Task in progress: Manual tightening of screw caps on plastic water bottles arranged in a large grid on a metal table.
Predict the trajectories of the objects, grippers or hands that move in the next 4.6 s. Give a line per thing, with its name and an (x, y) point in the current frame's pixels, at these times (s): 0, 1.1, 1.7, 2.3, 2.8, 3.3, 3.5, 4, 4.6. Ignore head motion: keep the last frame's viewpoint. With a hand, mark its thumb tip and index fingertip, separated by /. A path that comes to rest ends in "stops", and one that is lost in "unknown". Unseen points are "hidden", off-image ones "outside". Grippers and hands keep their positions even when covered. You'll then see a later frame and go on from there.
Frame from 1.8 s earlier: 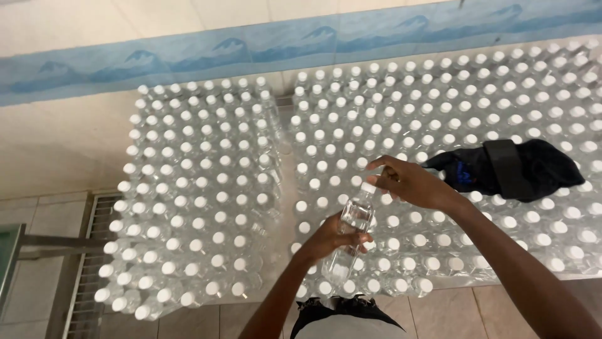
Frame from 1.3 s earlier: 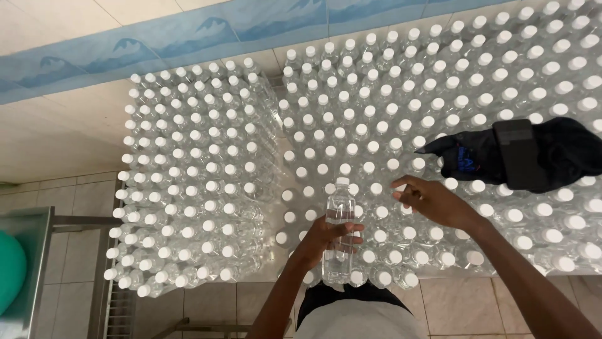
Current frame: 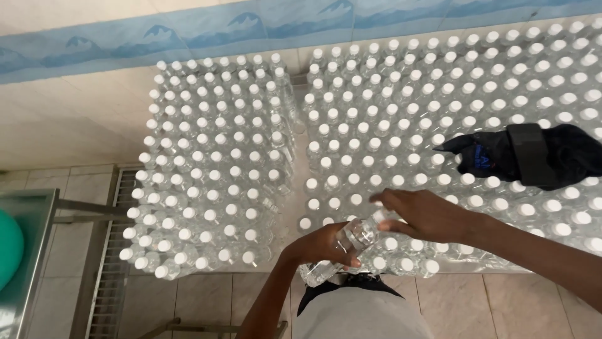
clear water bottle with white cap: (344, 247) (274, 300) (279, 249) (278, 195) (276, 200) stops
clear water bottle with white cap: hidden hidden hidden hidden hidden (297, 227) (310, 213) (340, 219) (363, 224)
left hand: (359, 266)/(361, 238) (270, 313)/(307, 317) (268, 247)/(279, 224) (219, 240)/(194, 216) (253, 247)/(241, 222) (297, 258)/(287, 204) (319, 244)/(320, 213) (352, 213)/(353, 211) (372, 253)/(373, 226)
right hand: (378, 229)/(379, 207) (303, 290)/(318, 272) (313, 217)/(316, 231) (273, 197)/(276, 187) (304, 225)/(313, 210) (298, 236)/(298, 220) (318, 200)/(317, 182) (412, 202)/(407, 195) (393, 195)/(382, 181)

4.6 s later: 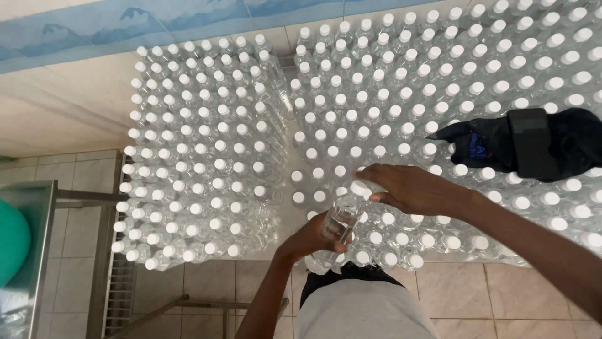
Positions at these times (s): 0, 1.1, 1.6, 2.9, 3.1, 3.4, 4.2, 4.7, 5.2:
clear water bottle with white cap: (340, 222) (325, 258) (285, 300) (259, 213) stops
clear water bottle with white cap: hidden hidden hidden hidden hidden hidden (291, 244) (329, 225) (346, 222)
left hand: (348, 252)/(354, 222) (320, 280)/(330, 242) (268, 319)/(306, 314) (208, 256)/(198, 239) (231, 263)/(226, 245) (273, 274)/(269, 248) (309, 255)/(307, 225) (339, 215)/(341, 214) (362, 216)/(357, 212)
right hand: (368, 195)/(360, 178) (359, 225)/(362, 219) (312, 286)/(321, 265) (257, 215)/(259, 205) (256, 217)/(254, 205) (286, 238)/(289, 225) (299, 202)/(299, 183) (396, 200)/(392, 192) (389, 198)/(382, 194)

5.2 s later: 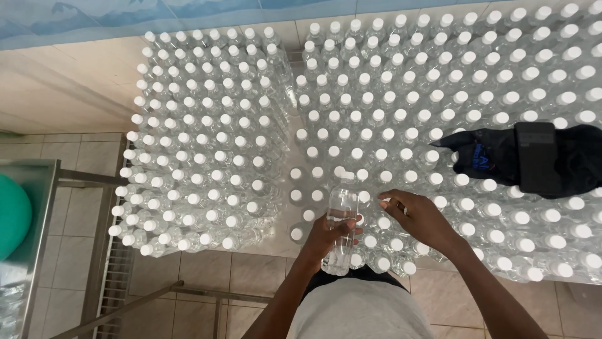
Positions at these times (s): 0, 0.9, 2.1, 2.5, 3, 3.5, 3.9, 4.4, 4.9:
clear water bottle with white cap: (340, 224) (334, 237) (247, 318) (261, 281) (243, 248) (249, 229) stops
clear water bottle with white cap: hidden hidden hidden hidden hidden hidden (299, 233) (279, 254) (329, 230)
left hand: (357, 220)/(353, 215) (340, 266)/(339, 229) (249, 331)/(271, 329) (256, 281)/(259, 259) (277, 274)/(249, 244) (279, 244)/(276, 229) (288, 252)/(282, 231) (291, 283)/(275, 216) (343, 232)/(348, 224)
right hand: (385, 204)/(380, 198) (370, 222)/(359, 198) (271, 308)/(289, 293) (302, 249)/(313, 249) (255, 254)/(257, 241) (280, 222)/(282, 210) (298, 240)/(300, 223) (277, 263)/(278, 245) (383, 221)/(382, 206)

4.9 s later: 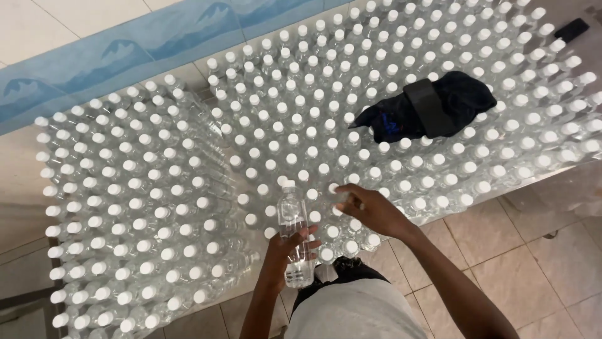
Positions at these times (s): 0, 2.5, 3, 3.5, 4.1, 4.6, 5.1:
clear water bottle with white cap: (294, 235) outside outside outside (244, 328) (214, 310) (214, 310)
left hand: (307, 230)/(311, 223) outside unknown

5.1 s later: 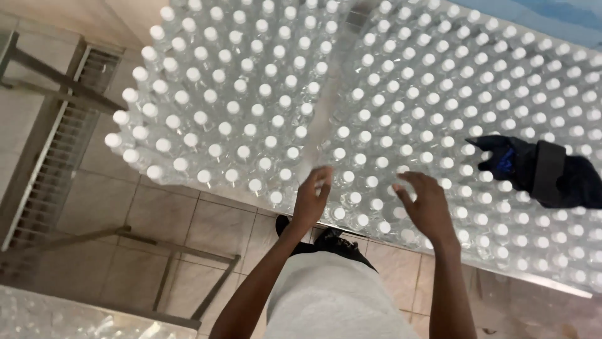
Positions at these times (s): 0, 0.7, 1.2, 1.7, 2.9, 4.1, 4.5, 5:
clear water bottle with white cap: (384, 10) (384, 10) outside outside (390, 173) (439, 196) (428, 187) (435, 191)
left hand: (330, 180)/(331, 168) (368, 9)/outside outside outside (384, 172)/(385, 181) (406, 227)/(412, 200) (375, 207)/(390, 175) (389, 212)/(389, 179)

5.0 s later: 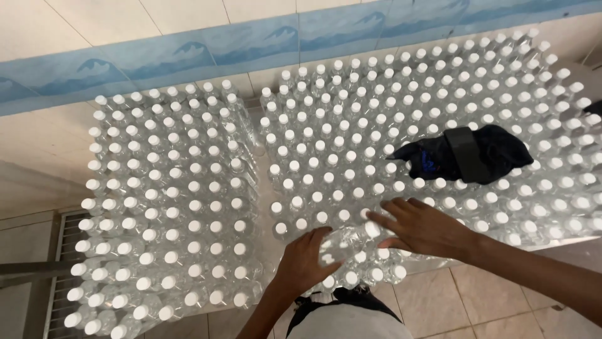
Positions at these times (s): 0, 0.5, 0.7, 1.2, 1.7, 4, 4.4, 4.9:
clear water bottle with white cap: (348, 242) (362, 241) (368, 237) (352, 253) (302, 247) hidden hidden hidden
clear water bottle with white cap: (267, 97) (267, 97) (267, 97) (267, 97) (267, 97) (257, 91) (281, 168) (347, 236)
left hand: (343, 263)/(331, 230) (353, 259)/(346, 227) (369, 264)/(355, 228) (355, 275)/(365, 262) (293, 280)/(316, 264) (248, 249)/(229, 224) (295, 196)/(279, 158) (358, 255)/(358, 246)
right hand: (382, 245)/(369, 212) (385, 217)/(418, 248) (399, 244)/(390, 213) (375, 223)/(384, 222) (302, 217)/(319, 222) (251, 84)/(262, 75) (276, 146)/(283, 144) (377, 223)/(375, 210)

